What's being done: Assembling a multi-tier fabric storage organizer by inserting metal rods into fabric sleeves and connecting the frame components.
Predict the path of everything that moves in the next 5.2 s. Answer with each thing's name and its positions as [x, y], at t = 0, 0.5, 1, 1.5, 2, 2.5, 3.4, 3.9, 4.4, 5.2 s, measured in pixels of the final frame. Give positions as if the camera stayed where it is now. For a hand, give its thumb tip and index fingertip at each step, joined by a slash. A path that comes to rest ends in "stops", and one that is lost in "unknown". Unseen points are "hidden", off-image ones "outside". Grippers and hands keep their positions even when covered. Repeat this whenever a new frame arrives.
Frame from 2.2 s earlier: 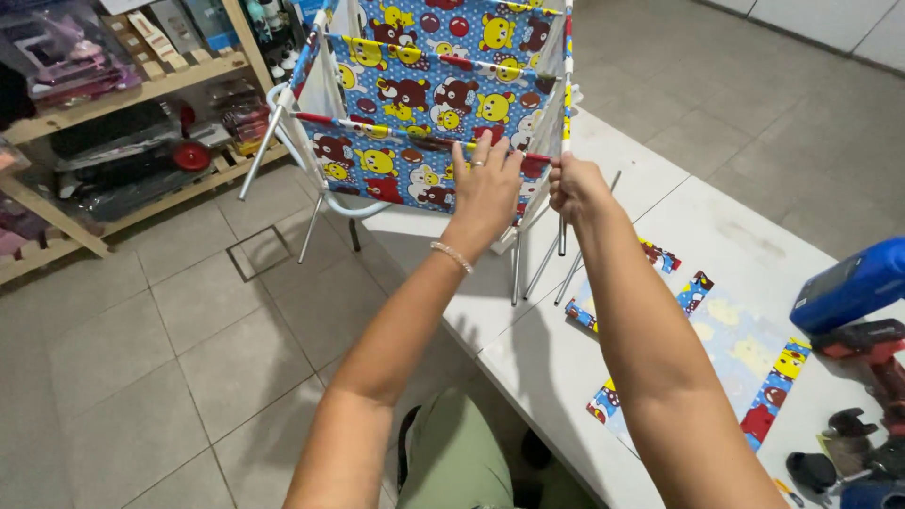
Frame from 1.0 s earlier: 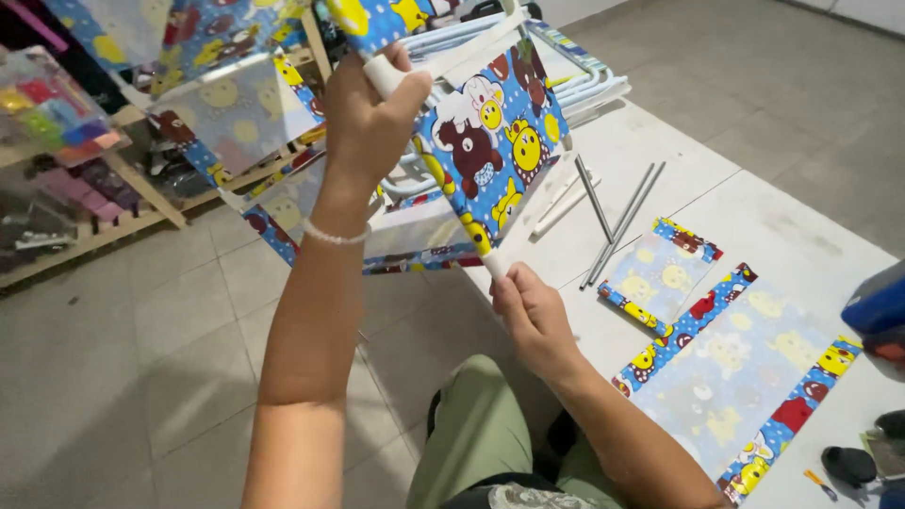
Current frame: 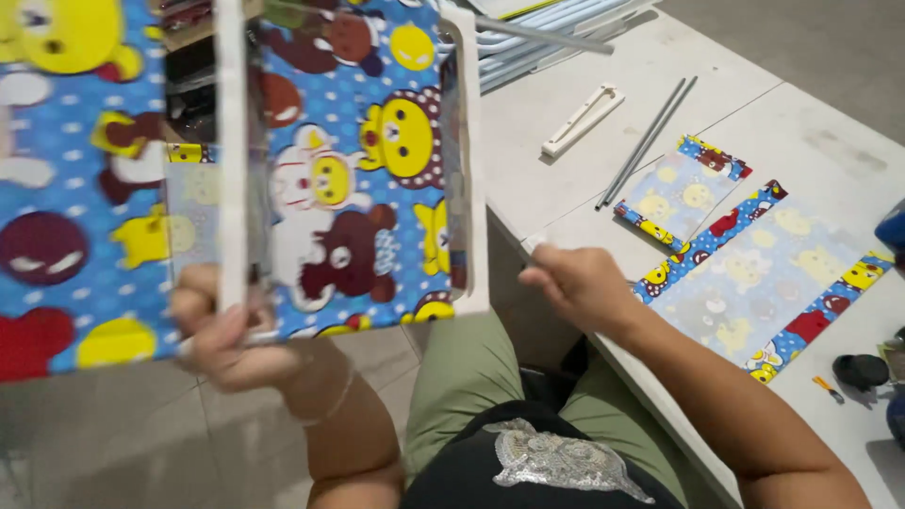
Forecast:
cartoon-print fabric organizer: [240, 177] [293, 207] [311, 228] [388, 152] [398, 98] [409, 75] [406, 104] [423, 85] [415, 94] [416, 92]
short metal rod: [568, 280] [642, 204] [656, 175] [651, 169] stops
short metal rod: hidden [529, 303] [556, 329] [684, 256] [698, 290] [625, 306] [597, 325] [593, 320] stops
short metal rod: hidden [488, 190] [519, 181] [647, 105] [674, 162] [643, 194] [632, 201] stops
short metal rod: [544, 35] outside hidden hidden hidden hidden hidden hidden hidden hidden
left hand: [226, 297]/[248, 332] [185, 301]/[200, 317] [167, 312]/[174, 304] [234, 204]/[247, 178] outside [611, 153]/[548, 109] [549, 282]/[538, 270] [549, 268]/[538, 277] [548, 271]/[531, 277] [545, 272]/[527, 280]
right hand: [523, 278]/[544, 274] [618, 223]/[601, 217] [634, 189]/[624, 188] [737, 203]/[711, 201] [604, 280]/[616, 260] [563, 274]/[574, 286] [550, 303]/[551, 299] [544, 298]/[546, 293] stops

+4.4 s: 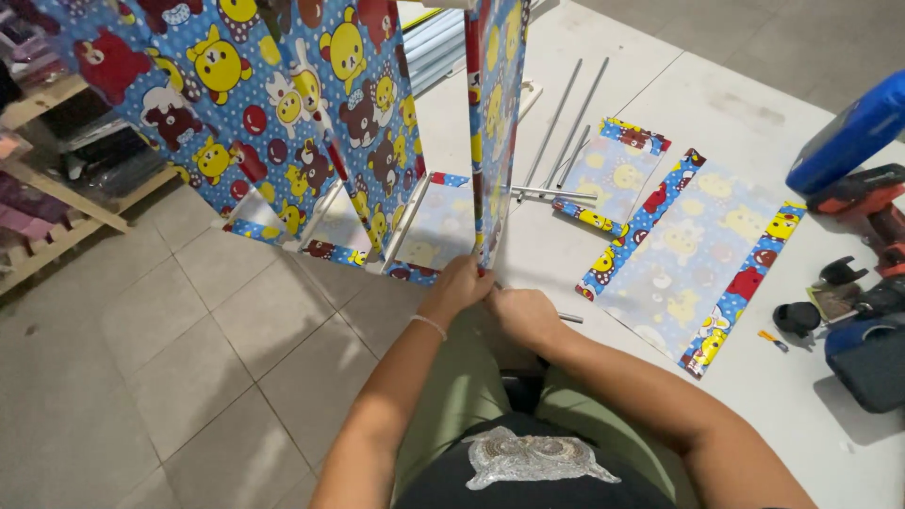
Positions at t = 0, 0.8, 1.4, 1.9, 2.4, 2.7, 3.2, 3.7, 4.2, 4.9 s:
cartoon-print fabric organizer: [318, 120] [320, 117] [327, 111] [310, 111] [292, 103] [298, 97] [302, 74] [319, 8] [312, 15] [304, 20]
short metal rod: [543, 311] [540, 310] [535, 300] [536, 294] [537, 287] [534, 280] [516, 226] [496, 178] [503, 117] [499, 112]
short metal rod: [554, 192] [554, 191] [558, 194] [548, 191] [540, 168] [536, 177] [520, 178] [514, 178] [466, 171] [471, 178]
left hand: [492, 273]/[478, 281] [489, 274]/[474, 285] [493, 271]/[477, 281] [481, 263]/[466, 275] [488, 245]/[471, 264] [473, 232]/[464, 246] [453, 185]/[446, 199] [453, 146]/[443, 156] [431, 121]/[437, 94] [448, 112]/[443, 104]
right hand: [495, 303]/[495, 298] [495, 303]/[494, 297] [477, 295]/[482, 306] [469, 289]/[483, 302] [498, 283]/[487, 276] [481, 273]/[482, 276] [454, 214]/[455, 219] [451, 170]/[452, 176] [452, 116]/[457, 118] [463, 115]/[462, 114]

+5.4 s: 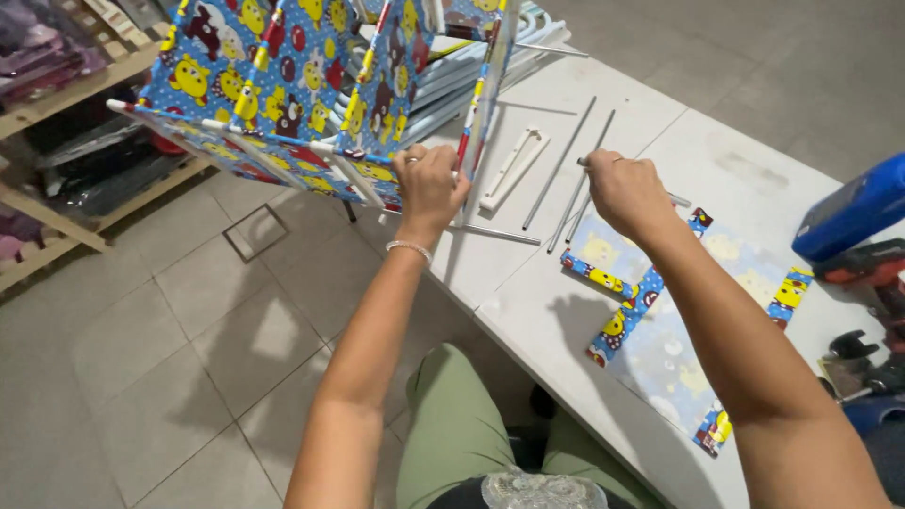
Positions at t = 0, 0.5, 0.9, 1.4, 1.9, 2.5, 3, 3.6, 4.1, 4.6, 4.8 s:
cartoon-print fabric organizer: [318, 85] [349, 70] [352, 67] [338, 69] [337, 75] [337, 93] [338, 79] [336, 81] [337, 79] [352, 64] outside
short metal rod: [636, 182] [653, 263] [664, 243] [599, 209] [605, 192] stops
short metal rod: [498, 235] [513, 225] [515, 223] [509, 222] [480, 242] [488, 269] [505, 274] [580, 209] [588, 202] [596, 195] [596, 195]
short metal rod: [552, 49] [571, 37] [575, 35] [563, 35] [551, 63] [555, 97] [559, 93] [565, 98] [571, 122] [564, 168] [555, 168]
small cartoon-print fabric panel: [611, 247] [635, 233] [656, 213] stops
left hand: [461, 175]/[454, 171] [458, 186]/[452, 181] [458, 185]/[452, 182] [457, 184]/[452, 183] [464, 152]/[457, 148] [418, 249]/[429, 256] [407, 223]/[418, 221] [415, 243]/[427, 248] [379, 247]/[391, 245] [309, 205]/[338, 218] [276, 30]/[329, 71]
right hand: [590, 173]/[596, 174] [602, 264]/[601, 249] [624, 244]/[619, 231] [578, 234]/[574, 228] [476, 248]/[482, 239] [440, 255]/[448, 254] [447, 249]/[465, 258] [551, 225]/[549, 225] [559, 187]/[554, 163] [537, 161]/[546, 163] [527, 157]/[538, 165]

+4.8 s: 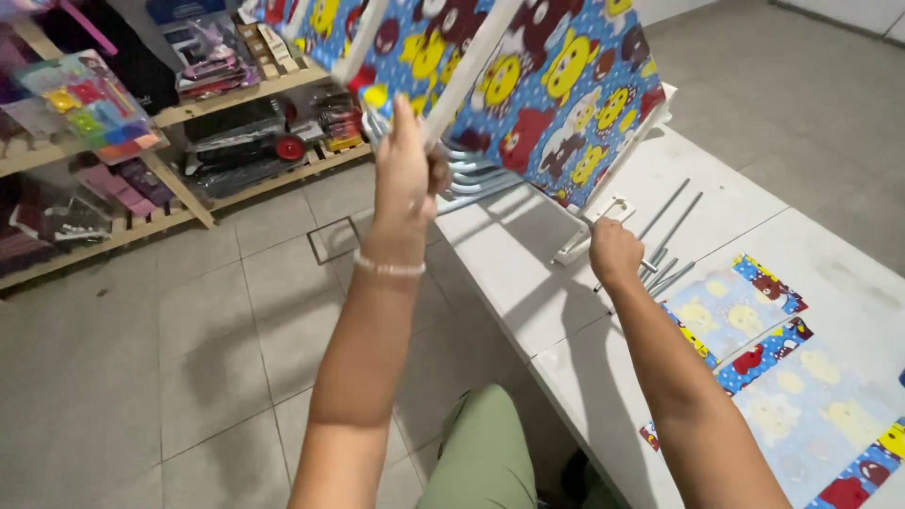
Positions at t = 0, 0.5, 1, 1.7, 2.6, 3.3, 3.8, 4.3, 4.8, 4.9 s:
cartoon-print fabric organizer: [474, 71] [518, 104] [554, 105] [533, 119] [526, 114] [537, 123] [549, 114] [553, 151] [446, 188] [406, 207]
short metal rod: [619, 243] [541, 299] [537, 284] [544, 296] [572, 317] [656, 281] [689, 302] stops
left hand: [399, 98]/[432, 134] outside/[542, 36] [490, 221]/[475, 234] [521, 250]/[522, 261] [483, 238]/[492, 245] [474, 243]/[482, 249] [467, 253]/[474, 255] [450, 319]/[462, 314] [453, 353]/[447, 343] [452, 355]/[449, 349]
right hand: [593, 226]/[603, 236] [519, 277]/[525, 283] [522, 264]/[528, 267] [526, 279]/[524, 284] [553, 301]/[553, 301] [629, 289]/[623, 267] [759, 92]/[768, 63] [731, 154]/[708, 158] [686, 342]/[667, 336] [645, 387]/[624, 368]

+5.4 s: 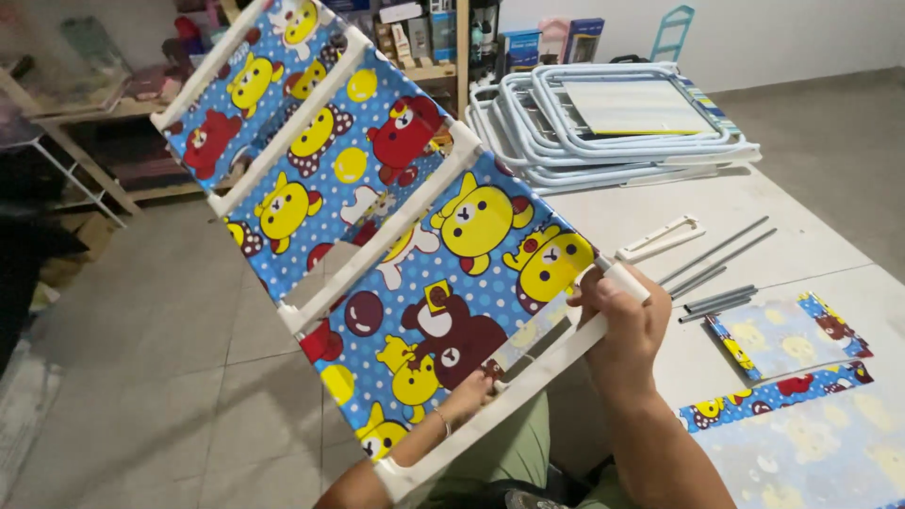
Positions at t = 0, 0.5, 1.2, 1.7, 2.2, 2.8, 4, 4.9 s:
cartoon-print fabric organizer: [389, 233] [384, 223] [436, 184] [585, 182] [591, 188] [606, 199] [603, 200] [574, 191]
left hand: [492, 376]/[502, 385] [404, 461]/[388, 451] [636, 283]/[577, 283] [604, 300]/[577, 302] [597, 287]/[579, 288] [534, 241]/[510, 232] [499, 223]/[490, 211] [753, 208]/[755, 203]
right hand: [602, 293]/[594, 310] [594, 254]/[593, 273] [589, 326]/[594, 337] [584, 324]/[603, 333] [579, 324]/[600, 330] [543, 310]/[565, 324] [819, 251]/[826, 261] [788, 245]/[771, 264]

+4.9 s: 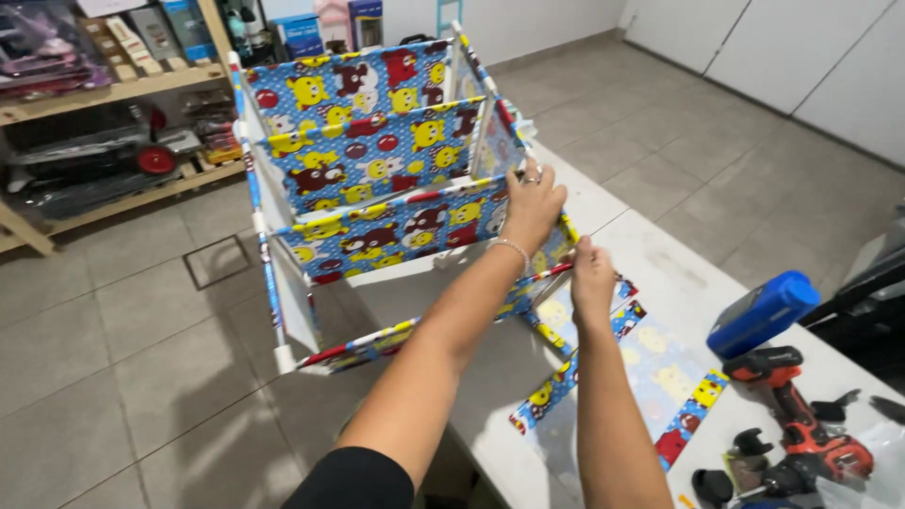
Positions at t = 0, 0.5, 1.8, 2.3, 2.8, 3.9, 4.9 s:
cartoon-print fabric organizer: [389, 191] [387, 196] [437, 195] [357, 155] [454, 122] [455, 158] [406, 178]
left hand: [557, 199]/[558, 193] [545, 187]/[548, 189] [329, 347]/[333, 349] [167, 228]/[201, 203] [322, 137]/[337, 135] [342, 52]/[360, 80] [317, 112]/[341, 136]
right hand: [586, 236]/[575, 251] [602, 273]/[581, 288] [627, 285]/[605, 264] [588, 278]/[535, 222] [512, 288]/[503, 291] [405, 203]/[446, 238] [383, 244]/[452, 239]

